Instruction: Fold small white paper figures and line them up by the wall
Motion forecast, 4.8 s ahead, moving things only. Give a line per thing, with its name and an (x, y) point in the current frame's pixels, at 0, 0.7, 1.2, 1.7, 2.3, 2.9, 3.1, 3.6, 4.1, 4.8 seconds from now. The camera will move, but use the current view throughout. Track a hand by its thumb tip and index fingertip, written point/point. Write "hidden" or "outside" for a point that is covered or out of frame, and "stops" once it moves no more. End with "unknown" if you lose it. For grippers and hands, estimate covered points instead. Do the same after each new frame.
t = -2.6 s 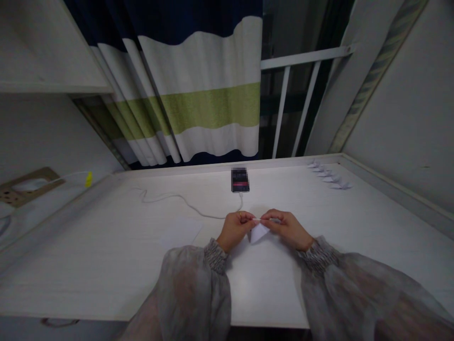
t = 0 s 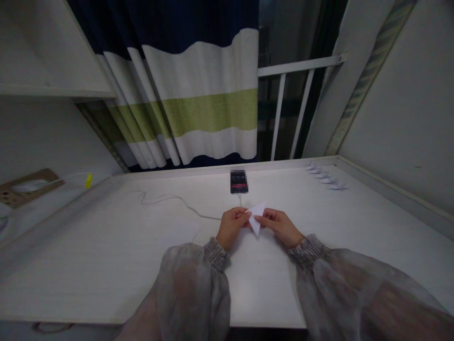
left hand: (254, 212)/(250, 213) (252, 215)/(251, 220) (255, 216)/(249, 211) (257, 218)/(250, 220) (257, 219)/(253, 218) (257, 220)/(252, 217) (257, 220)/(251, 218) (256, 220)/(251, 217) (264, 227)/(254, 217) (265, 233)/(250, 204)
right hand: (256, 217)/(259, 222) (261, 212)/(262, 221) (259, 219)/(263, 225) (253, 228)/(254, 222) (256, 227)/(257, 221) (256, 226)/(257, 220) (256, 226)/(257, 220) (258, 221)/(257, 218) (261, 225)/(256, 220) (266, 223)/(257, 214)

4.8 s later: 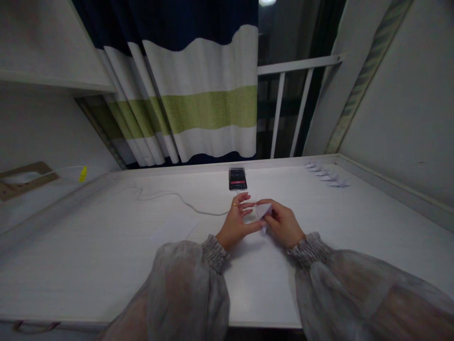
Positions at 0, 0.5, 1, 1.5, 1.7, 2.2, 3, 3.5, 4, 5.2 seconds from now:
folded white paper: (262, 211) (263, 219) (263, 225) (258, 225) stops
left hand: (263, 225)/(249, 196) (257, 212)/(258, 211) (256, 215)/(254, 210) (254, 213)/(248, 203) (255, 214)/(250, 203) (258, 217)/(247, 200) (257, 213)/(247, 200) (256, 212)/(245, 202) (257, 213)/(247, 201) (255, 211)/(250, 210)
right hand: (265, 215)/(256, 206) (263, 220)/(257, 213) (261, 221)/(254, 220) (263, 206)/(256, 207) (253, 218)/(255, 217) (255, 216)/(258, 218) stops

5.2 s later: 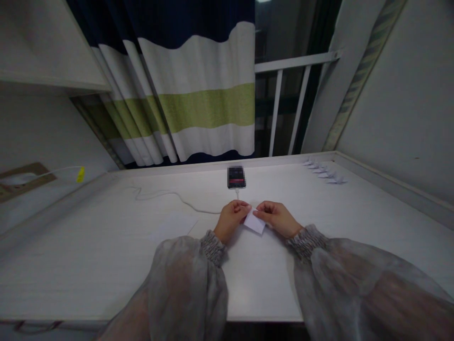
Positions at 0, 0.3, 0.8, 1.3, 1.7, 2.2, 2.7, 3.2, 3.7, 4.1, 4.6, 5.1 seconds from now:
folded white paper: (255, 221) (257, 218) (260, 217) (256, 224) (246, 212) (252, 209) stops
left hand: (253, 208)/(248, 207) (257, 216)/(253, 213) (255, 219)/(251, 207) (253, 210)/(251, 215) (241, 203)/(240, 207) (245, 200)/(242, 203) (253, 209)/(242, 198) (252, 212)/(251, 208) (256, 222)/(253, 206) (257, 221)/(253, 206) (257, 220)/(253, 206) (254, 216)/(252, 208)
right hand: (252, 212)/(257, 215) (254, 209)/(260, 213) (258, 207)/(264, 211) (254, 215)/(258, 218) (261, 207)/(264, 210) (254, 208)/(261, 217) (253, 215)/(254, 209) (259, 208)/(260, 201) (261, 207)/(261, 203) stops

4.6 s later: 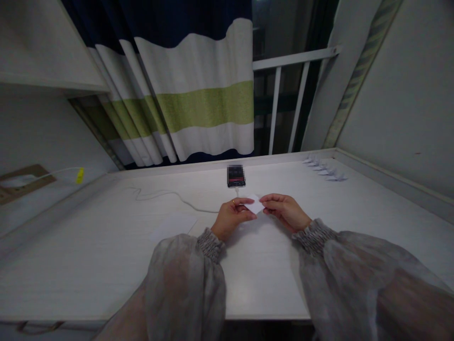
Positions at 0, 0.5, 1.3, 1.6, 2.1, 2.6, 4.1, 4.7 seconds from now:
folded white paper: (255, 205) (254, 204) (256, 214) stops
left hand: (258, 217)/(254, 203) (256, 212)/(253, 205) (258, 225)/(256, 223) (256, 224)/(254, 223) (255, 223)/(254, 223) (253, 223)/(253, 224) (252, 220)/(249, 222) (251, 218)/(249, 221)
right hand: (261, 204)/(261, 202) (262, 205)/(261, 203) (261, 217)/(258, 218) (261, 219)/(256, 221) (259, 226)/(260, 223) (261, 222)/(261, 224) (264, 220)/(264, 223) (264, 219)/(263, 222)

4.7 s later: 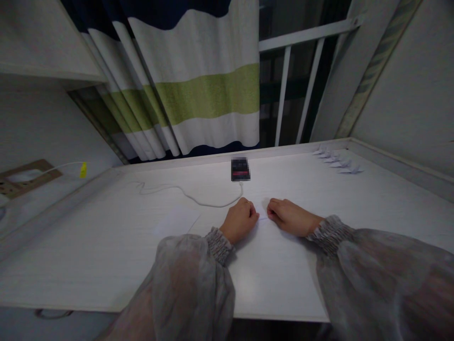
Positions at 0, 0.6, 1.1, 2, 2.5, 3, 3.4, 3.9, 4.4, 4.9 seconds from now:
right hand: (270, 214)/(269, 218) (270, 213)/(272, 218) (271, 213)/(270, 218) (271, 213)/(271, 217) (272, 213)/(272, 216) (273, 213)/(272, 216) (275, 213)/(273, 217) (266, 222)/(258, 222) (273, 228)/(259, 221) (274, 226)/(260, 220)

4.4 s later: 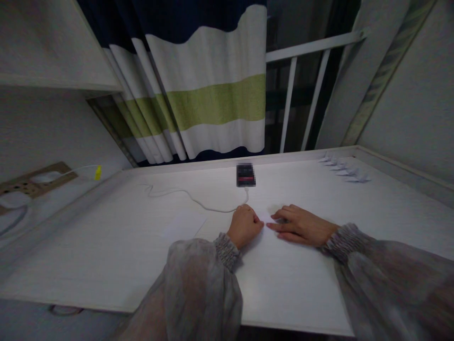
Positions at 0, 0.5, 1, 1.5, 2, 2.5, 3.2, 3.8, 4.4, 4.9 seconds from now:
folded white paper: (265, 218) (269, 217) (268, 217) (268, 218) (266, 218) (265, 218) (264, 220) (266, 222) (276, 226) (274, 225)
left hand: (261, 222)/(259, 226) (264, 221)/(260, 225) (264, 223)/(260, 228) (261, 225)/(257, 227) (260, 228)/(258, 216) (260, 226)/(256, 214) (257, 228)/(254, 215) (259, 220)/(261, 220) (268, 225)/(271, 223) (271, 229)/(276, 227)
right hand: (280, 236)/(265, 228) (281, 234)/(267, 227) (281, 235)/(266, 227) (281, 233)/(266, 227) (281, 235)/(266, 227) (279, 235)/(265, 226) (286, 223)/(280, 229) (276, 240)/(272, 235) (286, 234)/(279, 224) (281, 232)/(276, 232)

